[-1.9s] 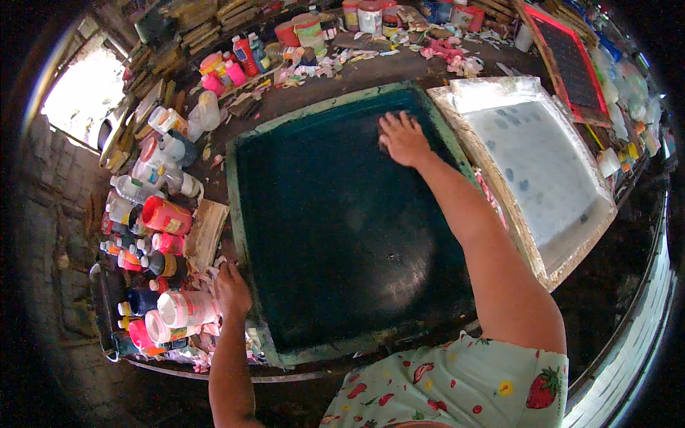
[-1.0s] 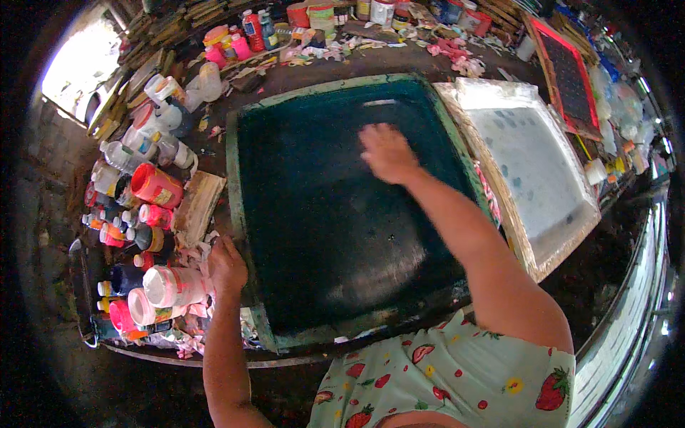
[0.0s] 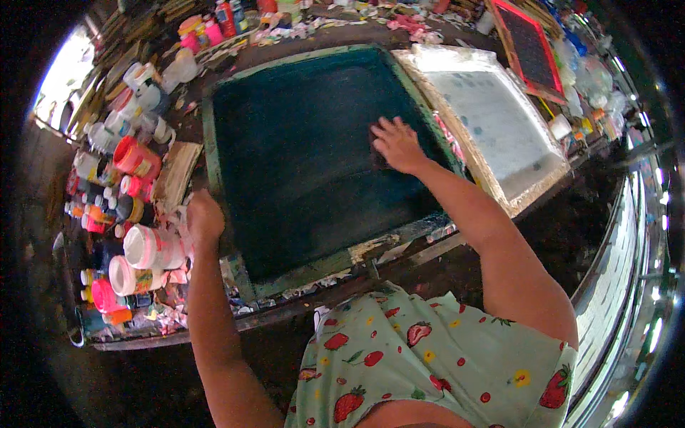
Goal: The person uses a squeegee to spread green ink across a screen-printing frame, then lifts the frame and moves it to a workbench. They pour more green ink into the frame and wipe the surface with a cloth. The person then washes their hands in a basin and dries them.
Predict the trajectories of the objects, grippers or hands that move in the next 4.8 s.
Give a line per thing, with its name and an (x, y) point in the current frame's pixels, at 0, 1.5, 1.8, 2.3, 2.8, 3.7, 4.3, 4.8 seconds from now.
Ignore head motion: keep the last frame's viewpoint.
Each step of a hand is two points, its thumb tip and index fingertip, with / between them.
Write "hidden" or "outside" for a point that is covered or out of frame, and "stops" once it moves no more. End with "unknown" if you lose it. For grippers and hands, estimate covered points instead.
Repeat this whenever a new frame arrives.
dark reddish-brown wiping cloth: (380, 149) (385, 184) (373, 127) (262, 179) (379, 123) (248, 151) (353, 171) (375, 143)
right hand: (380, 144)/(383, 123) (375, 188)/(365, 161) (371, 124)/(370, 103) (269, 193)/(257, 174) (373, 120)/(378, 102) (255, 162)/(240, 150) (350, 156)/(339, 150) (376, 136)/(377, 131)

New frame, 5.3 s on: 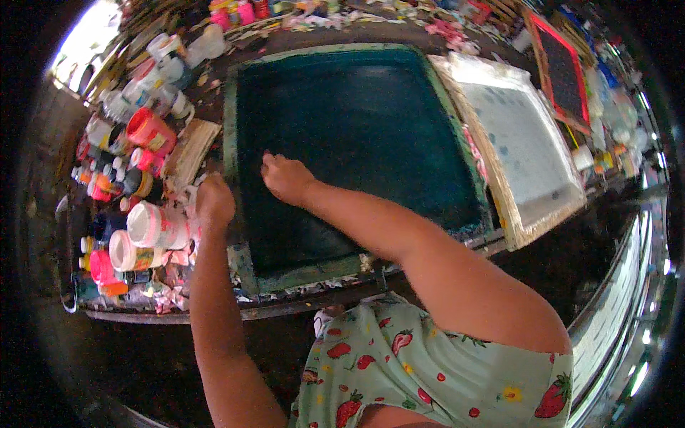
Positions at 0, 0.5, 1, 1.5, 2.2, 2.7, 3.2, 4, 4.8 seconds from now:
dark reddish-brown wiping cloth: (264, 171) (350, 157) (408, 180) (306, 198) (404, 104) (279, 90) (263, 162) (170, 160) (53, 265)
left hand: (218, 171)/(217, 181) (225, 171)/(225, 173) (227, 163)/(228, 170) (223, 168)/(222, 170) (213, 177)/(215, 186) (214, 185)/(216, 186) (219, 179)/(218, 183) (144, 305)/(126, 291) (64, 324)/(49, 316)
right hand: (273, 167)/(275, 161) (350, 164)/(358, 160) (406, 190)/(403, 173) (317, 219)/(313, 204) (409, 117)/(410, 107) (286, 94)/(284, 89) (284, 170)/(266, 167) (179, 152)/(159, 146) (51, 262)/(50, 263)

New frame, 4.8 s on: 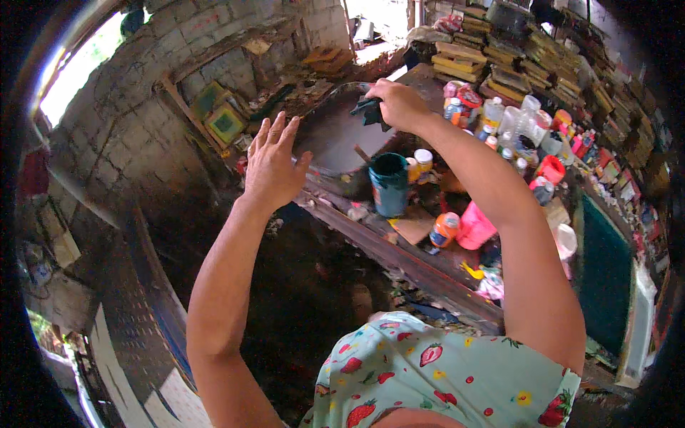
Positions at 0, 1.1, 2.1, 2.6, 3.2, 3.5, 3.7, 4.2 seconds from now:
dark reddish-brown wiping cloth: (370, 111) (371, 150) (372, 166) (380, 157) (368, 149) (363, 149) (368, 147) (362, 145)
left hand: (300, 157)/(291, 118) (359, 154)/(382, 140) (358, 162)/(371, 161) (358, 151)/(379, 140) (357, 150)/(374, 142) (355, 146)/(364, 142) (359, 156)/(378, 146) (357, 149)/(364, 148)
right hand: (376, 105)/(364, 102) (371, 162)/(376, 163) (378, 167)/(383, 171) (381, 166)/(384, 168) (375, 155)/(377, 155) (370, 157)/(374, 159) (367, 156)/(369, 157) (365, 156)/(368, 156)

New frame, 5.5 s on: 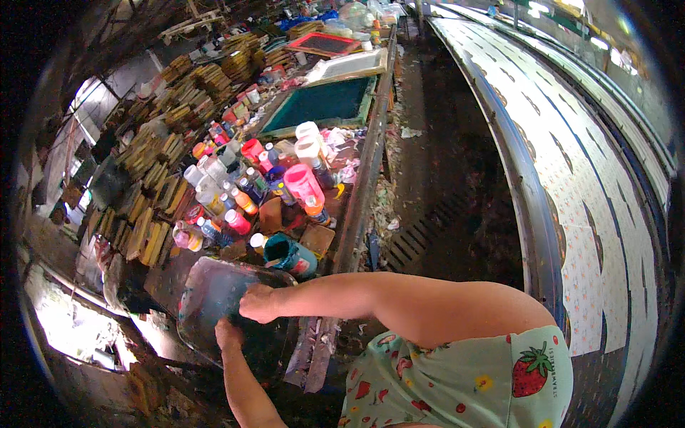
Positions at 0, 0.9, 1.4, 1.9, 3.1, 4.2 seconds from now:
dark reddish-brown wiping cloth: (238, 319) (220, 320) (208, 219) (415, 153) (354, 85) (297, 109)
left hand: (241, 325)/(230, 320) (222, 320)/(217, 323) (220, 217)/(202, 210) (417, 148)/(408, 151) (312, 116)/(310, 122) (309, 147)/(307, 156)
right hand: (259, 314)/(259, 310) (388, 248)/(373, 246) (415, 225)/(412, 222) (424, 157)/(420, 154) (358, 75)/(359, 77) (300, 111)/(294, 109)

